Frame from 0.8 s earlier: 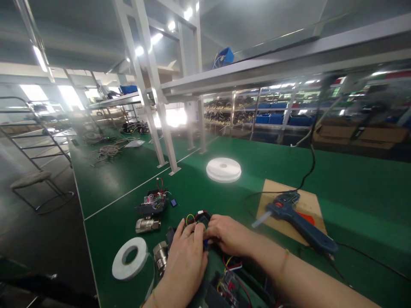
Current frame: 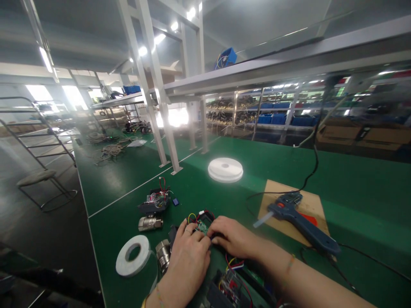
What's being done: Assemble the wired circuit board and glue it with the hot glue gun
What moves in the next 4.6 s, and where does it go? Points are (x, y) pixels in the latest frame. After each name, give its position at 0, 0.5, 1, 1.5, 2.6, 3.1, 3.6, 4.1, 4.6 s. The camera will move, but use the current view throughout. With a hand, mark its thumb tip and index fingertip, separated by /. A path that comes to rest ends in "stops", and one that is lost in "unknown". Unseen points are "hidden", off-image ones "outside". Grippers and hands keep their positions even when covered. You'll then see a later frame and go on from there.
black housing with wired circuit board: (194, 234) (194, 234) (198, 239) (208, 259) (200, 254) stops
black housing with wired circuit board: (155, 205) (155, 205) (155, 205) (155, 205) (177, 208) (179, 205) (170, 204) (166, 205) (188, 208)
small blue component: (210, 241) (212, 241) (211, 242) (227, 248) (225, 242) stops
small blue component: (175, 201) (175, 201) (175, 201) (175, 201) hidden hidden hidden (181, 213) (183, 213)
left hand: (209, 248)/(212, 247) (210, 250)/(212, 251) (202, 243)/(204, 232) (195, 239)/(190, 217) (169, 220)/(173, 194) (169, 216)/(174, 192) (177, 219)/(182, 217) (178, 215)/(182, 216) (155, 239)/(137, 250)
right hand: (213, 242)/(209, 241) (217, 243)/(215, 241) (217, 239)/(214, 242) (234, 236)/(231, 243) (202, 202)/(200, 202) (196, 217)/(199, 201) (193, 216)/(195, 201) (186, 219)/(183, 213) (183, 217)/(184, 216)

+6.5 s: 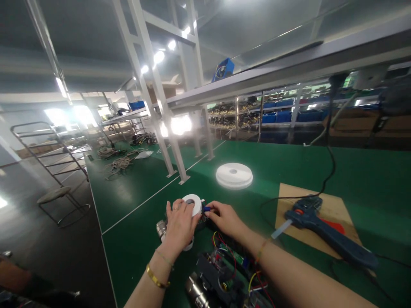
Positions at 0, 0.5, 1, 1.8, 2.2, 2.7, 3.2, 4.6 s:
small white tape roll: (191, 206) (192, 206) (194, 207) (171, 211) (144, 245) stops
small blue component: (207, 209) (204, 210) (204, 210) (202, 206) (204, 207) (203, 211) (198, 220) hidden
left hand: (197, 214)/(196, 207) (197, 213)/(196, 207) (200, 215)/(199, 208) (179, 222)/(172, 210) (147, 246)/(146, 243) (198, 233)/(195, 214) (195, 229)/(193, 217) (194, 225)/(195, 223)
right hand: (206, 214)/(205, 212) (206, 214)/(202, 212) (206, 213)/(204, 213) (202, 210)/(203, 213) (204, 209)/(201, 209) (206, 214)/(203, 213) (202, 218)/(199, 220) (200, 227)/(197, 222)

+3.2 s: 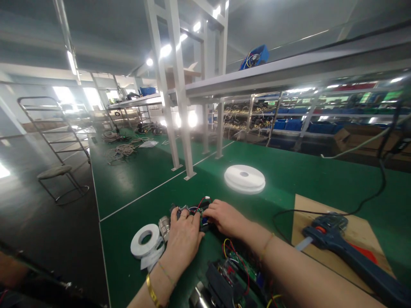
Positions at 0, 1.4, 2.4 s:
black housing with wired circuit board: (194, 215) (194, 215) (199, 224)
small blue component: (205, 221) hidden (212, 227)
left hand: (202, 231)/(200, 217) (201, 227)/(202, 224) (205, 242)/(199, 211)
right hand: (210, 219)/(205, 222) (207, 229)/(203, 223) (222, 225)/(218, 226)

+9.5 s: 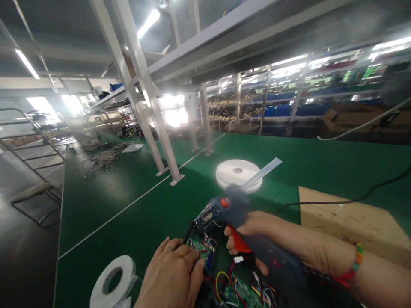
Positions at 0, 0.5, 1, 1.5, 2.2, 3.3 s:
blue hot glue gun: (241, 224) (229, 225) (228, 226) (227, 226) (228, 227) (232, 225)
right hand: (237, 228)/(227, 236) (228, 229)/(225, 243) (226, 231)/(225, 246) (226, 234)/(226, 249) (230, 235)/(227, 247) (231, 233)/(231, 247)

